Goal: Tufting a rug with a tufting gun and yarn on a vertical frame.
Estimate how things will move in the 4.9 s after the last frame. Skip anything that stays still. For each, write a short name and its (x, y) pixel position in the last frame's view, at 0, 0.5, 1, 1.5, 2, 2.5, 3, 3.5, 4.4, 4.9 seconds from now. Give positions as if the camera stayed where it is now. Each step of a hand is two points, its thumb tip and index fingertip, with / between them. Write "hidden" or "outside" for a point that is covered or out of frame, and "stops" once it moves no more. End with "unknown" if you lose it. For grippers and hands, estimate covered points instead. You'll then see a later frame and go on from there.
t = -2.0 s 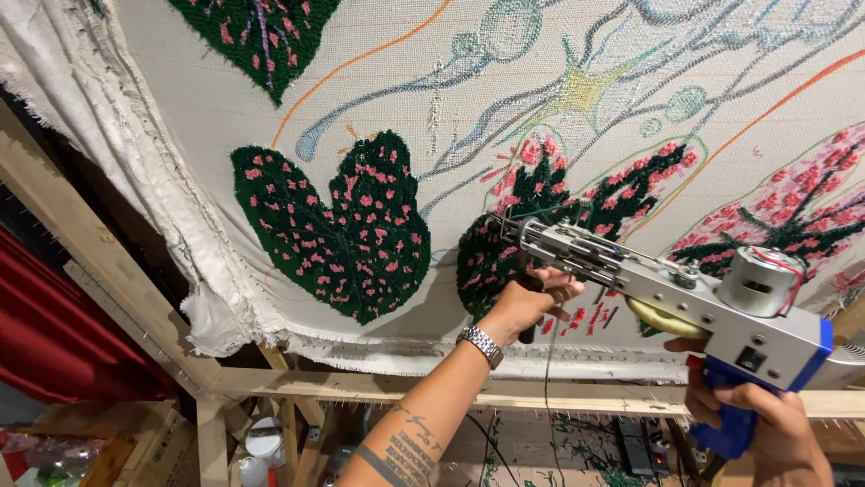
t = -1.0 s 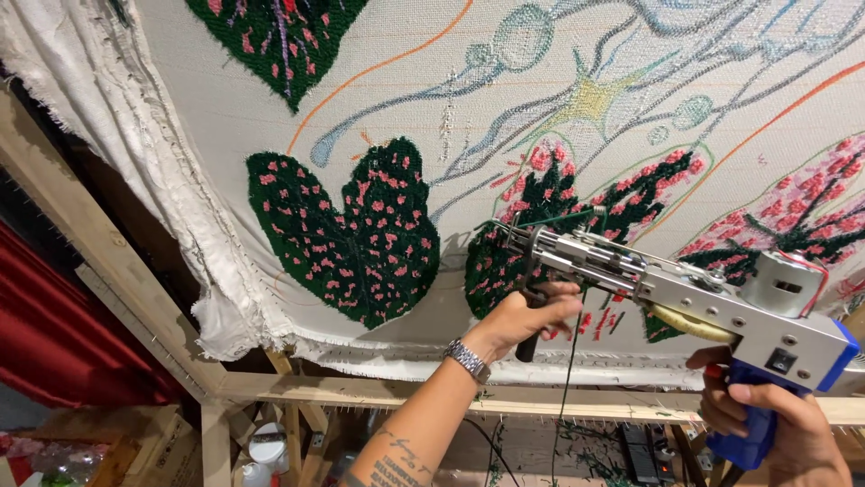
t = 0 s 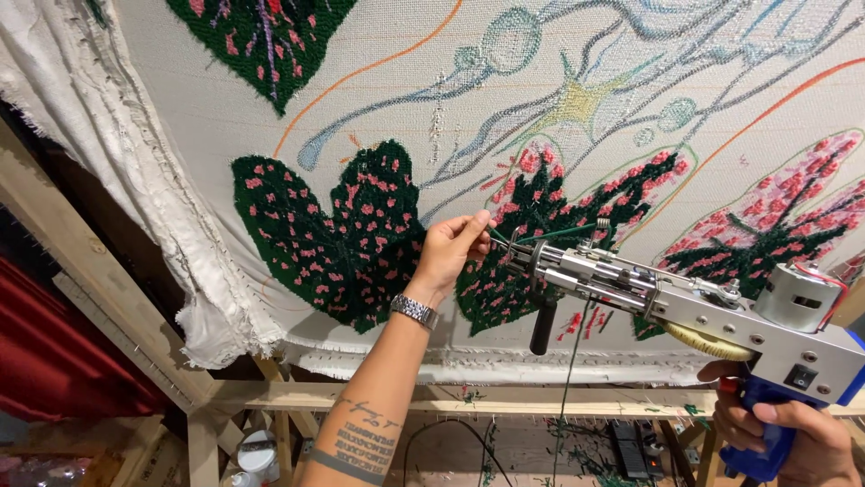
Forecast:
silver and blue tufting gun: (723, 322) (705, 304) (686, 300) (700, 303) (696, 300) (676, 297) (665, 294) (636, 288) (648, 292) (685, 317)
dark green yarn strand: (573, 354) (569, 350) (554, 348) (547, 354) (555, 357) (536, 359) (540, 357) (535, 354) (571, 355) (574, 358)
left hand: (482, 218)/(492, 229) (549, 303)/(567, 281) (560, 310)/(570, 296) (567, 318)/(567, 322) (556, 315)/(576, 312) (565, 312)/(558, 319) (563, 307)/(555, 312) (548, 285)/(546, 282) (552, 280)/(546, 272) (570, 296)/(559, 281)
right hand: (763, 408)/(710, 382) (742, 386)/(686, 364) (731, 388)/(680, 366) (744, 392)/(684, 359) (738, 391)/(677, 354) (711, 380)/(666, 346) (697, 379)/(659, 355) (655, 363)/(626, 333) (668, 372)/(637, 346) (700, 384)/(685, 366)

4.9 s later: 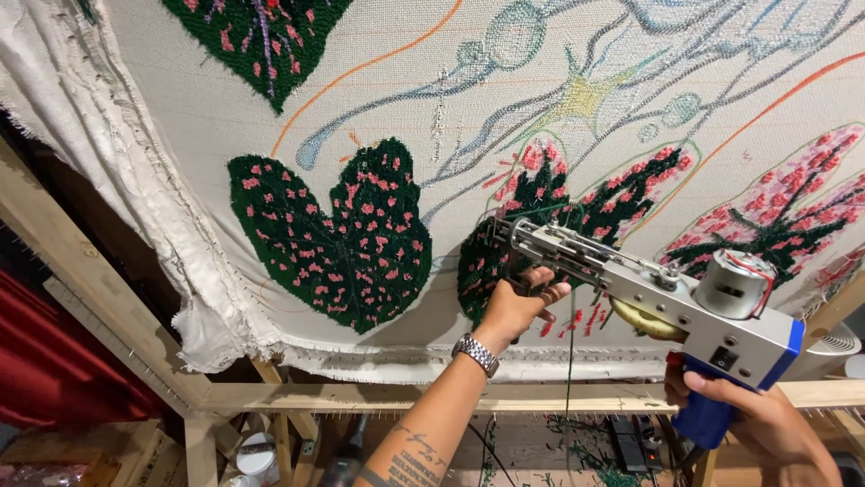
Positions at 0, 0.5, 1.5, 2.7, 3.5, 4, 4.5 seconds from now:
silver and blue tufting gun: (679, 308) (706, 315) (669, 306) (654, 297) (625, 288) (632, 286) (650, 290)
dark green yarn strand: (570, 352) (586, 355) (550, 357) (541, 353) (546, 350) (547, 353) (574, 349)
left hand: (565, 289)/(554, 274) (577, 304)/(584, 293) (563, 300)/(560, 302) (553, 306)/(535, 313) (538, 286)/(530, 291) (539, 280)/(529, 277) (546, 282)/(538, 271)
right hand: (694, 374)/(679, 357) (720, 375)/(693, 359) (691, 376)/(662, 359) (674, 369)/(641, 351) (634, 355)/(610, 343) (646, 356)/(622, 341) (668, 361)/(640, 337)

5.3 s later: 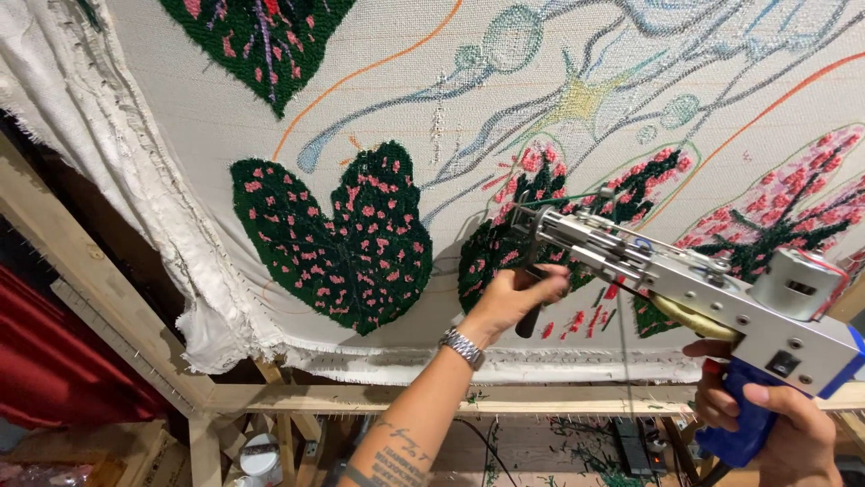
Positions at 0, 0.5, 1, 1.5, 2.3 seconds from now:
silver and blue tufting gun: (716, 306) (740, 313) (723, 317) (716, 318) (692, 296)
dark green yarn strand: (623, 345) (630, 351) (616, 352) (608, 352) (583, 354)
left hand: (551, 287)/(561, 278) (488, 235)/(477, 231) (491, 257)/(478, 255) (491, 252)/(487, 255) (575, 311)/(579, 308)
right hand: (759, 395)/(704, 367) (781, 403)/(712, 363) (766, 407)/(705, 373) (760, 405)/(710, 383) (775, 373)/(717, 352)

